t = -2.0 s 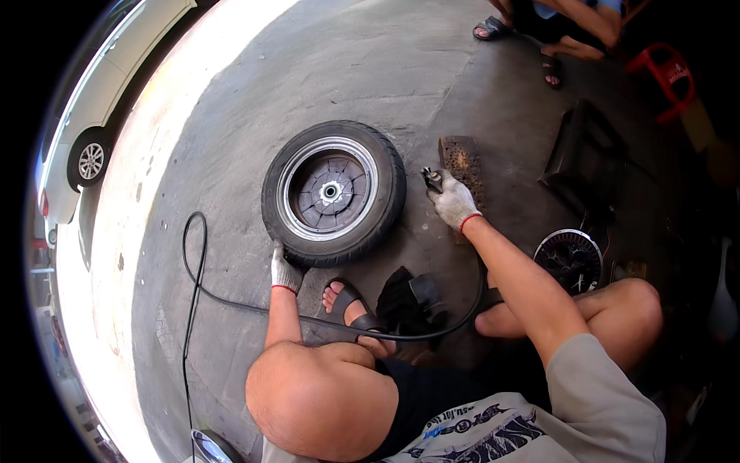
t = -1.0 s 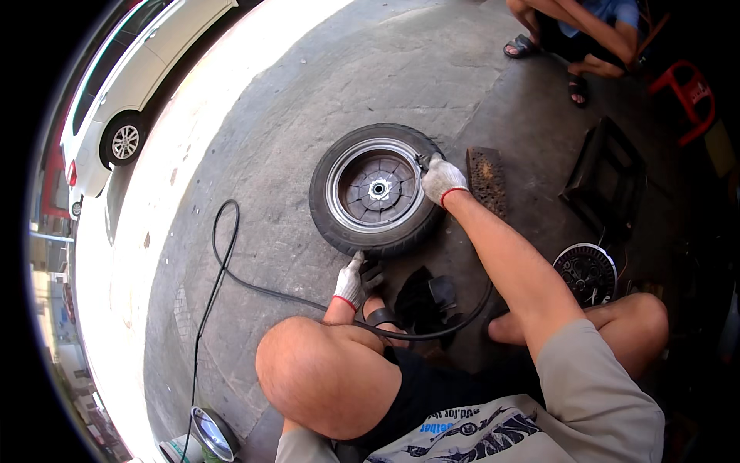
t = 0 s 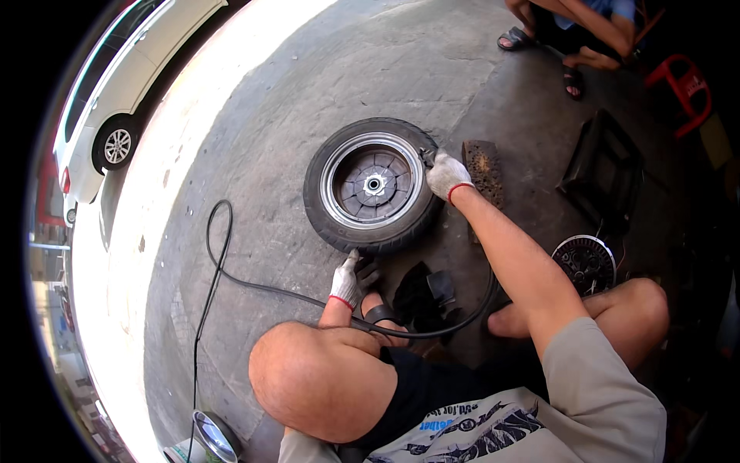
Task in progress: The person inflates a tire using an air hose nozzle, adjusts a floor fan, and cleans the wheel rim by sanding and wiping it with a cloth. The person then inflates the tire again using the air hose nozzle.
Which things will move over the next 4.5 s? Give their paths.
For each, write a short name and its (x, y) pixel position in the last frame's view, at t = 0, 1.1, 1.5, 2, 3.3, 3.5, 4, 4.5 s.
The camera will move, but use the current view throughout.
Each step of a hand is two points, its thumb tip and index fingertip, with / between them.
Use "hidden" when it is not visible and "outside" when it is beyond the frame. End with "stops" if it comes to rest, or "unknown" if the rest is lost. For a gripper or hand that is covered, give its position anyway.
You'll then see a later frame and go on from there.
air hose with metal nozzle: (429, 159) (479, 118) (468, 228) (478, 210) (478, 210) hidden hidden hidden
left hand: (354, 249)/(363, 250) (378, 295)/(375, 298) (339, 272)/(338, 278) (322, 279)/(322, 286) (389, 14)/(390, 53) outside unknown
right hand: (429, 167)/(438, 162) (472, 123)/(483, 119) (473, 202)/(475, 199) (496, 338)/(481, 315) (641, 368)/(633, 370) (594, 415)/(585, 414) (664, 252)/(656, 256) (680, 211)/(672, 215)

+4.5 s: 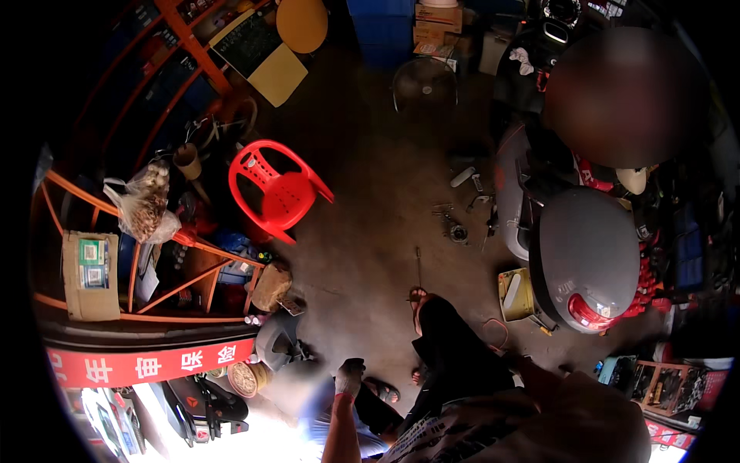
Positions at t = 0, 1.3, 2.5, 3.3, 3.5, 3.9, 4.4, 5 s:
metal cage floor fan: (424, 87) (424, 87) (426, 91) (430, 95) (426, 105) (420, 117) (419, 129) (421, 116)
left hand: (357, 365)/(361, 362) (312, 97)/(316, 97) (418, 71)/(417, 74) (422, 83)/(422, 84) (418, 92)/(417, 94) (406, 105)/(406, 107) (401, 116)/(404, 119) (401, 110)/(401, 111)
right hand: (501, 361)/(501, 360) (419, 168)/(416, 168) (284, 127)/(282, 131) (286, 148)/(284, 153) (291, 151)/(290, 155) (288, 150)/(286, 153) (291, 148)/(288, 152) (310, 148)/(306, 153)

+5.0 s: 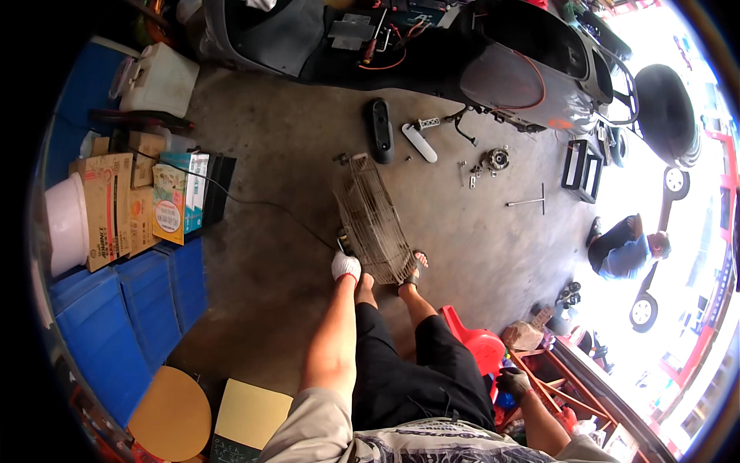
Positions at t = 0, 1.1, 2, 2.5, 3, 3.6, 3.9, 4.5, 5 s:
metal cage floor fan: (372, 220) (381, 218) (398, 220) (398, 220) hidden hidden hidden hidden hidden
left hand: (350, 255)/(345, 252) (371, 255)/(357, 237) (375, 295)/(373, 285) (480, 262)/(476, 256) (598, 194)/(593, 190) (626, 167)/(620, 160) (643, 146)/(637, 142) (641, 103)/(635, 101) (620, 54)/(615, 53)
right hand: (501, 369)/(498, 370) (502, 372)/(501, 370) (489, 372)/(487, 373) (553, 323)/(548, 318) (593, 306)/(590, 304) (627, 244)/(625, 243) (641, 221)/(639, 220) (649, 198)/(647, 199) (641, 141)/(641, 141)

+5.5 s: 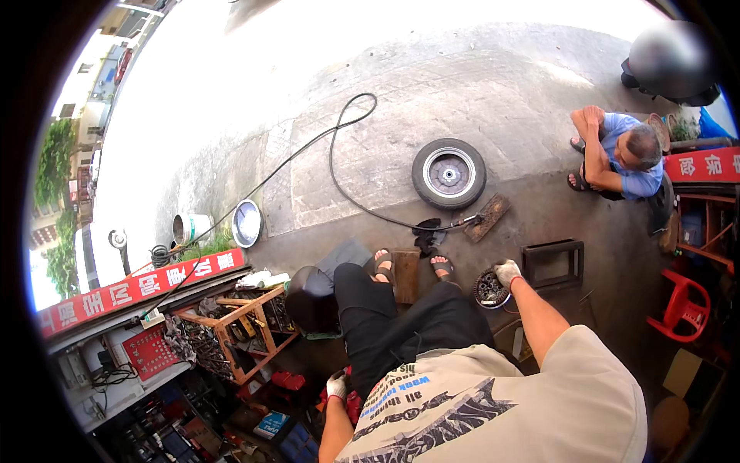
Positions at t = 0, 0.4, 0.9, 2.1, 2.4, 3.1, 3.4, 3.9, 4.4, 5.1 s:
scooter wheel with black tire: (449, 174) (449, 174) (449, 174) (417, 191) (410, 191) (412, 188) (408, 187) (405, 185) stops
dark sandpaper piece: hidden hidden (443, 239) (443, 239) (444, 240) (445, 242) (451, 241) (436, 210) (416, 190) (414, 190)
left hand: (345, 371)/(345, 365) (315, 256)/(316, 249) (396, 185)/(394, 181) (415, 177)/(399, 159) (404, 184)/(392, 163) (407, 177)/(395, 155) (404, 177)/(391, 155) (407, 180)/(394, 158) stops
right hand: (494, 267)/(490, 266) (499, 297)/(497, 295) (452, 236)/(454, 236) (414, 213)/(409, 213) (440, 225)/(439, 221) (448, 235)/(460, 235) (457, 237)/(462, 238) (441, 208)/(443, 203) (415, 193)/(414, 184) (412, 194)/(413, 188)

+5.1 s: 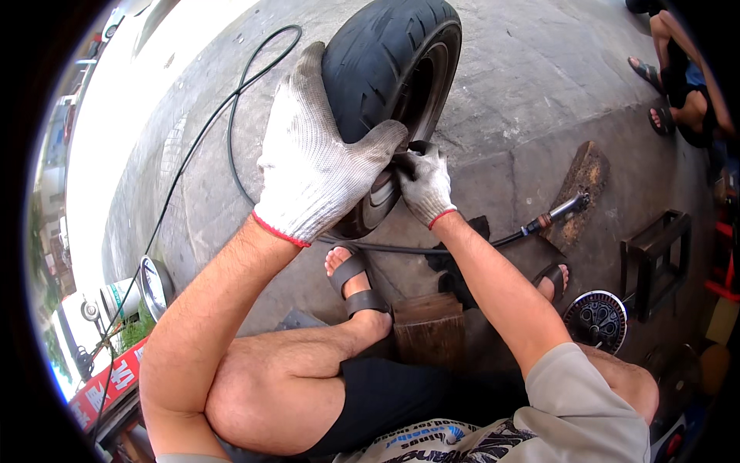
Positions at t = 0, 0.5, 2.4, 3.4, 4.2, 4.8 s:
dark sandpaper piece: (407, 160) (409, 156) (407, 145) (385, 173) stops
left hand: (388, 128)/(317, 48) (389, 129)/(320, 48) (387, 127)/(317, 50) (377, 127)/(318, 49) (365, 117)/(312, 48) (377, 123)/(319, 48)
right hand: (400, 173)/(399, 157) (414, 169)/(394, 147) (402, 166)/(389, 148) (395, 180)/(377, 169) (391, 180)/(374, 164) (395, 181)/(379, 168)

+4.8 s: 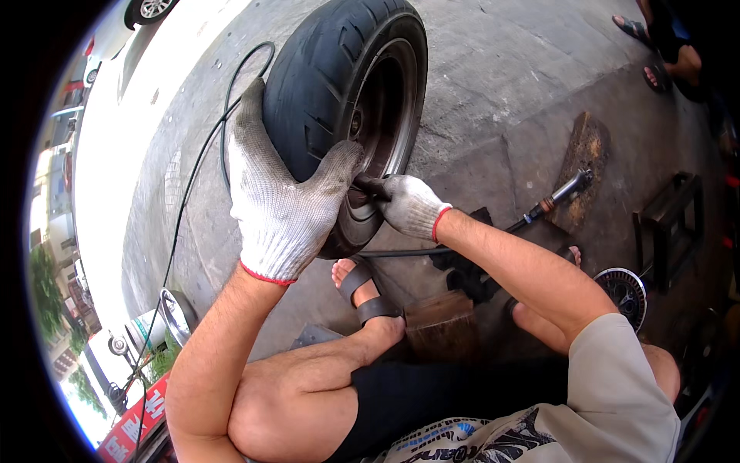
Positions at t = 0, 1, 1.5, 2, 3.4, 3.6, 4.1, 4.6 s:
scooter wheel with black tire: (343, 116) (342, 112) (341, 110) (346, 107) (353, 104) (345, 106) (342, 120) (336, 117)
dark sandpaper piece: (369, 184) (394, 137) (367, 182) (378, 171) (396, 135) (373, 182) (441, 232) (486, 283)
right hand: (387, 185)/(369, 175) (400, 158)/(378, 144) (387, 184)/(365, 169) (388, 176)/(369, 160) (399, 155)/(381, 143) (389, 185)/(368, 170) (449, 241)/(449, 224) (494, 250)/(503, 239)

